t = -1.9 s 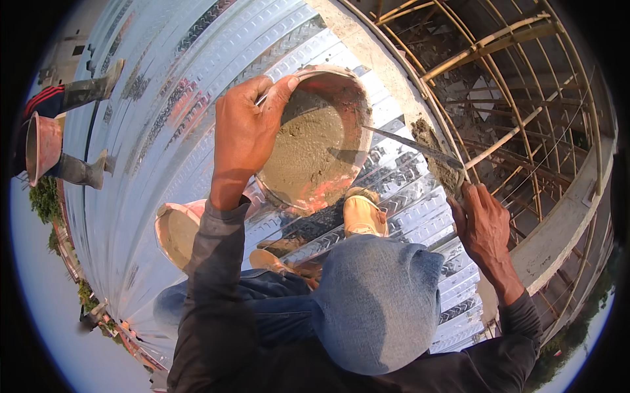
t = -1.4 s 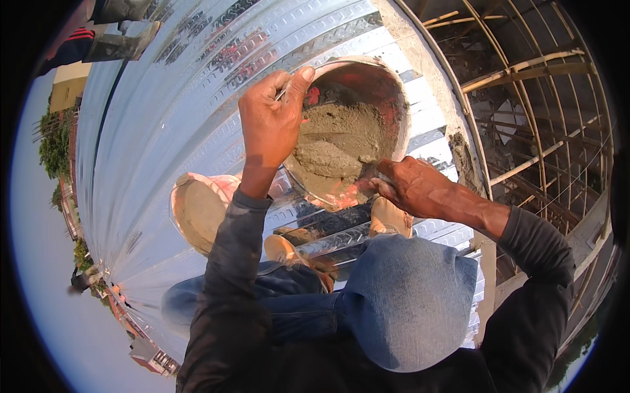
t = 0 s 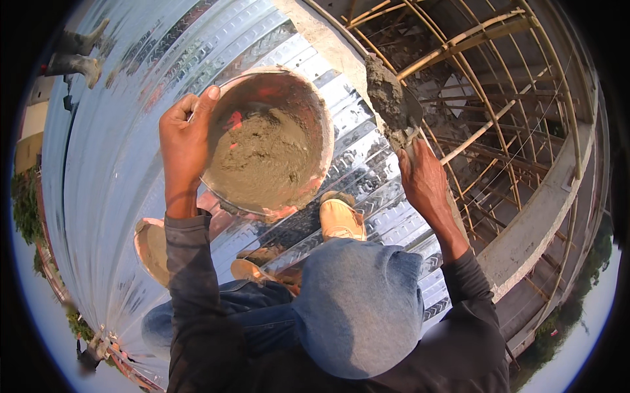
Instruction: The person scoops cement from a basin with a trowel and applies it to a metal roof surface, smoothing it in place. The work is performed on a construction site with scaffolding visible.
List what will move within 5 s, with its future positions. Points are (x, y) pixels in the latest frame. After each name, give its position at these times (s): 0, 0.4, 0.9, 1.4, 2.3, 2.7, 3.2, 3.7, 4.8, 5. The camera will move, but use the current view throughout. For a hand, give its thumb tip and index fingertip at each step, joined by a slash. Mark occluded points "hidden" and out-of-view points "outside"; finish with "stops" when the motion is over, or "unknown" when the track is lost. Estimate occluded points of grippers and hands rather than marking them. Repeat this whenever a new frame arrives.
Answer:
red cement bucket: (266, 143) (266, 141) (261, 143) (268, 143) (265, 143) (276, 152) (269, 174) (259, 157) stops
pointed metal trowel: (392, 103) (389, 108) (391, 130) (394, 118) (421, 96) (310, 112) (287, 192) (301, 176) (404, 140) (408, 152)
left hand: (211, 90)/(197, 127) (213, 88)/(198, 125) (215, 89)/(198, 125) (219, 88)/(200, 125) (226, 88)/(210, 126) (256, 92)/(235, 125) (239, 116)/(232, 143) (202, 106)/(198, 138) (202, 96)/(197, 126) (204, 94)/(200, 123)
right hand: (398, 154)/(409, 153) (399, 147)/(408, 141) (395, 164)/(405, 159) (407, 140)/(416, 128) (432, 132)/(444, 131) (354, 131)/(356, 121) (324, 201)/(320, 191) (344, 210)/(355, 201) (415, 181)/(425, 178) (416, 192)/(426, 186)

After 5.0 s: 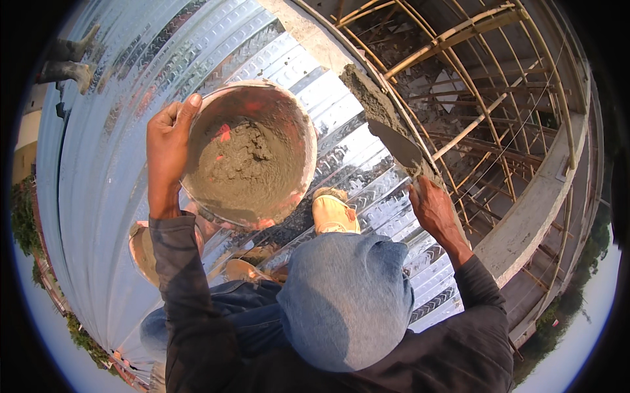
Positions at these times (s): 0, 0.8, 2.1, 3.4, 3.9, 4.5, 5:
red cement bucket: (249, 154) (245, 157) (249, 115) (230, 111) (233, 114) (237, 113) (247, 107)
pointed metal trowel: (401, 148) (408, 119) (267, 94) (227, 72) (226, 74) (243, 113) (257, 107)
left hand: (195, 95)/(191, 124) (188, 104)/(180, 136) (217, 76)/(210, 103) (194, 68)/(186, 92) (209, 67)/(202, 85) (210, 67)/(207, 82) (224, 58)/(218, 74)
right hand: (410, 188)/(420, 182) (415, 160)/(425, 155) (306, 135)/(305, 122) (268, 99)/(269, 92) (264, 106)/(267, 99) (295, 137)/(283, 117) (300, 137)/(302, 131)

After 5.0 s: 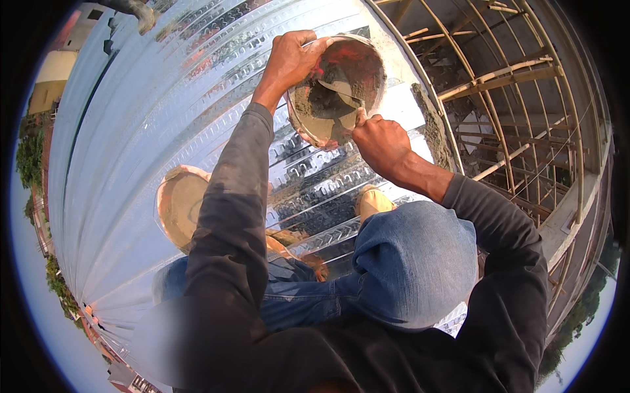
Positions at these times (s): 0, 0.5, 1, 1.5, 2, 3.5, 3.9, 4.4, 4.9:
red cement bucket: (336, 90) (343, 97) (334, 102) (328, 101) (321, 91) (296, 80) stops
pointed metal trowel: (342, 94) (362, 91) (359, 93) (332, 109) (309, 120) (452, 196) (453, 201) (455, 192) (454, 184)
left hand: (331, 41)/(316, 54) (346, 48)/(331, 56) (336, 56)/(325, 65) (310, 66)/(304, 76) (282, 55)/(276, 77) (252, 44)/(256, 48) stops
right hand: (373, 130)/(375, 126) (381, 119)/(387, 123) (381, 120)/(389, 126) (358, 129)/(356, 124) (328, 155)/(321, 152) (456, 226)/(462, 222) (459, 233)/(464, 228) (458, 227)/(463, 225) (463, 215)/(470, 212)

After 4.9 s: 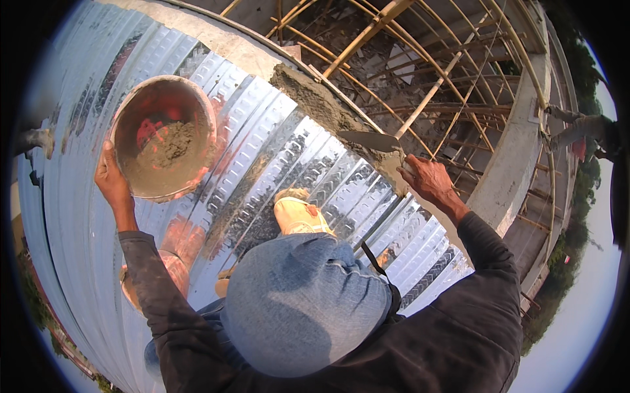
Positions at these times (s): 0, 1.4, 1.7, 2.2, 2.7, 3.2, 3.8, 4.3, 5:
red cement bucket: (162, 138) (185, 132) (182, 132) (175, 141) (171, 135) (183, 138) (179, 131) (183, 137) (190, 133)
pointed metal trowel: (376, 142) (193, 122) (200, 107) (193, 139) (182, 139) (174, 145) (150, 134) (182, 152) (195, 147)
left hand: (108, 143)/(116, 137) (141, 115)/(149, 133) (142, 113)/(146, 136) (136, 117)/(142, 137) (127, 116)/(138, 127) (146, 104)/(147, 124) (150, 96)/(153, 109) (144, 102)/(148, 118) (160, 93)/(156, 110)
right hand: (400, 171)/(408, 163) (238, 153)/(227, 129) (238, 143)/(229, 125) (241, 149)/(222, 129) (230, 152)/(210, 131) (228, 152)/(199, 139) (205, 150)/(201, 139) (232, 160)/(212, 143) (249, 171)/(225, 149)

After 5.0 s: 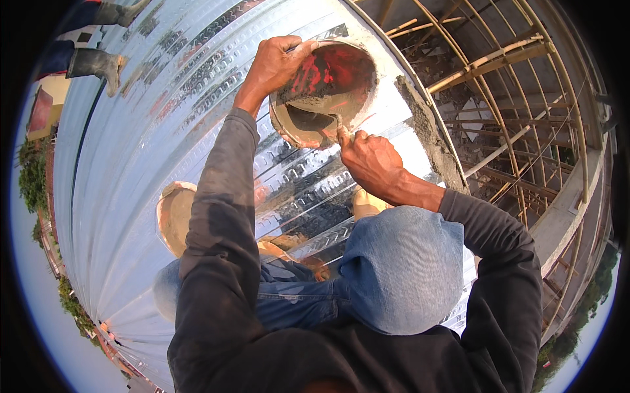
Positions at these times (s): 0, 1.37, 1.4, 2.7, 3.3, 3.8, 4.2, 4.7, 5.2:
red cement bucket: (323, 93) (334, 100) (335, 100) (337, 87) (318, 82) (315, 82) (328, 85) (297, 86) (150, 101)
pointed metal trowel: (317, 108) (360, 93) (361, 96) (326, 122) (428, 109) (425, 96) (346, 79) (346, 104) (443, 94)
left hand: (314, 45)/(297, 58) (338, 67)/(327, 74) (334, 69)/(322, 77) (279, 56)/(269, 84) (253, 51)/(263, 67) (263, 51)/(258, 78) (313, 59)/(292, 80) (270, 64)/(256, 70) (130, 118)/(133, 116)
right hand: (357, 151)/(343, 123) (372, 103)/(391, 115) (373, 107)/(391, 119) (357, 160)/(346, 160) (428, 151)/(441, 130) (426, 139)/(435, 124) (381, 131)/(375, 105) (392, 147)/(383, 136) (440, 143)/(450, 133)

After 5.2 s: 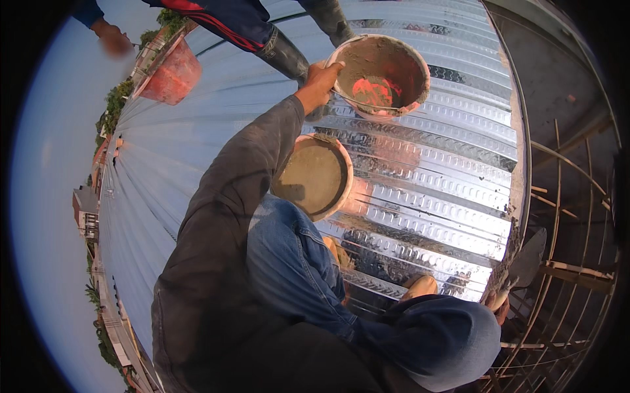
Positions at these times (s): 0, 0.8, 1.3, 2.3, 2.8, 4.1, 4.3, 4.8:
red cement bucket: (379, 76) (356, 90) (356, 90) hidden hidden hidden hidden hidden
red cement bucket: (313, 177) (313, 177) (336, 186) (434, 212) (423, 208) (429, 210) (412, 203) (405, 201)
pointed metal trowel: (525, 263) (389, 146) (404, 149) (434, 246) (425, 224) (423, 232) (422, 221) (513, 239)
left hand: (344, 64)/(342, 65) (274, 132)/(274, 150) (307, 140)/(306, 148) (430, 159)/(419, 160) (416, 155)/(409, 161) (417, 155)/(409, 164) (397, 146)/(396, 157) (388, 143)/(387, 150)
right hand: (495, 294)/(504, 293) (378, 210)/(384, 206) (373, 200)/(378, 199) (434, 249)/(437, 257) (449, 264)/(458, 249) (432, 264)/(437, 263) (434, 257)/(432, 258) (508, 268)/(501, 279)

